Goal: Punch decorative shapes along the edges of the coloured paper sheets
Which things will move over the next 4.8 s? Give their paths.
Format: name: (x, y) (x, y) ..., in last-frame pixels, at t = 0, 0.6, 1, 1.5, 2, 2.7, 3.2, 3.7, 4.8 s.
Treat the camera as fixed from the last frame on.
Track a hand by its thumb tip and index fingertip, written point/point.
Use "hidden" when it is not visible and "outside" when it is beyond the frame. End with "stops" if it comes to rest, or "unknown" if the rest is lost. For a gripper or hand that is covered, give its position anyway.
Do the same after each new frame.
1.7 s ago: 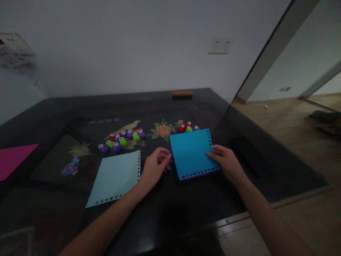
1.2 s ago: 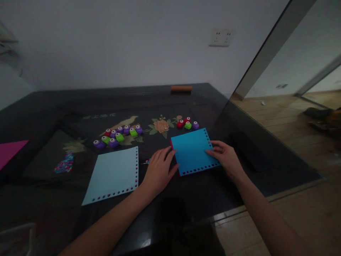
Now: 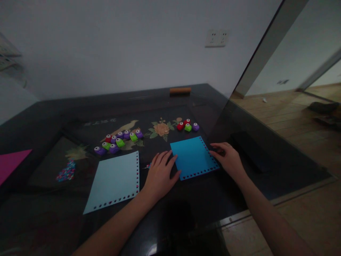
bright blue punched paper stack: (193, 158) (194, 158) (194, 158) (194, 157) (194, 157) (186, 162) stops
left hand: (178, 170)/(178, 156) (178, 171)/(178, 157) (178, 170)/(179, 157) (178, 170)/(179, 157) (179, 170)/(179, 157) (117, 156)/(123, 150) (105, 160)/(111, 156) (112, 174)/(114, 155) (112, 176)/(113, 157)
right hand: (211, 151)/(211, 146) (210, 152)/(209, 147) (210, 153)/(208, 148) (210, 152)/(208, 148) (210, 153)/(208, 148) (215, 146)/(215, 142) (168, 147)/(165, 145) (134, 165)/(134, 151) (134, 170)/(131, 152)

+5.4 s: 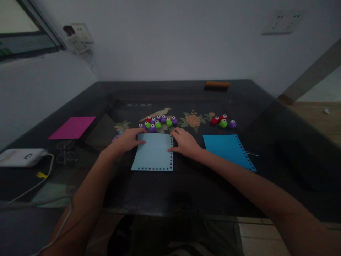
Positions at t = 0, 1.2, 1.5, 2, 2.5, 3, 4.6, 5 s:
pale blue punched paper sheet: (154, 151) (174, 139) (175, 140) (178, 142) (178, 142) (184, 153) (183, 149) (168, 123)
small green craft punch: (169, 122) (169, 122) (169, 122) (169, 122) (169, 122) (169, 122) hidden (196, 152)
left hand: (145, 142)/(147, 135) (161, 141)/(160, 147) (166, 150)/(162, 158) (172, 160)/(169, 166) (173, 161)/(167, 168) (175, 170)/(171, 173) (174, 165)/(171, 166) (172, 142)/(169, 151)
right hand: (169, 151)/(170, 137) (186, 127)/(190, 132) (186, 125)/(191, 130) (186, 124)/(188, 128) (192, 112)/(190, 123) (173, 116)/(175, 121) unknown

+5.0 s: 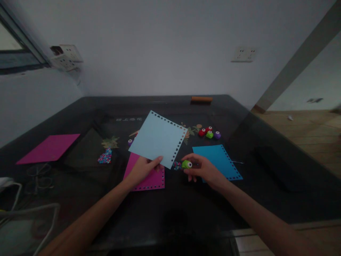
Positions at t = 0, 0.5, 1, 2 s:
pale blue punched paper sheet: (158, 139) (160, 140) (162, 140) (164, 143)
left hand: (163, 157)/(161, 166) (168, 159)/(166, 170) (168, 160)/(165, 172) (172, 165)/(171, 178)

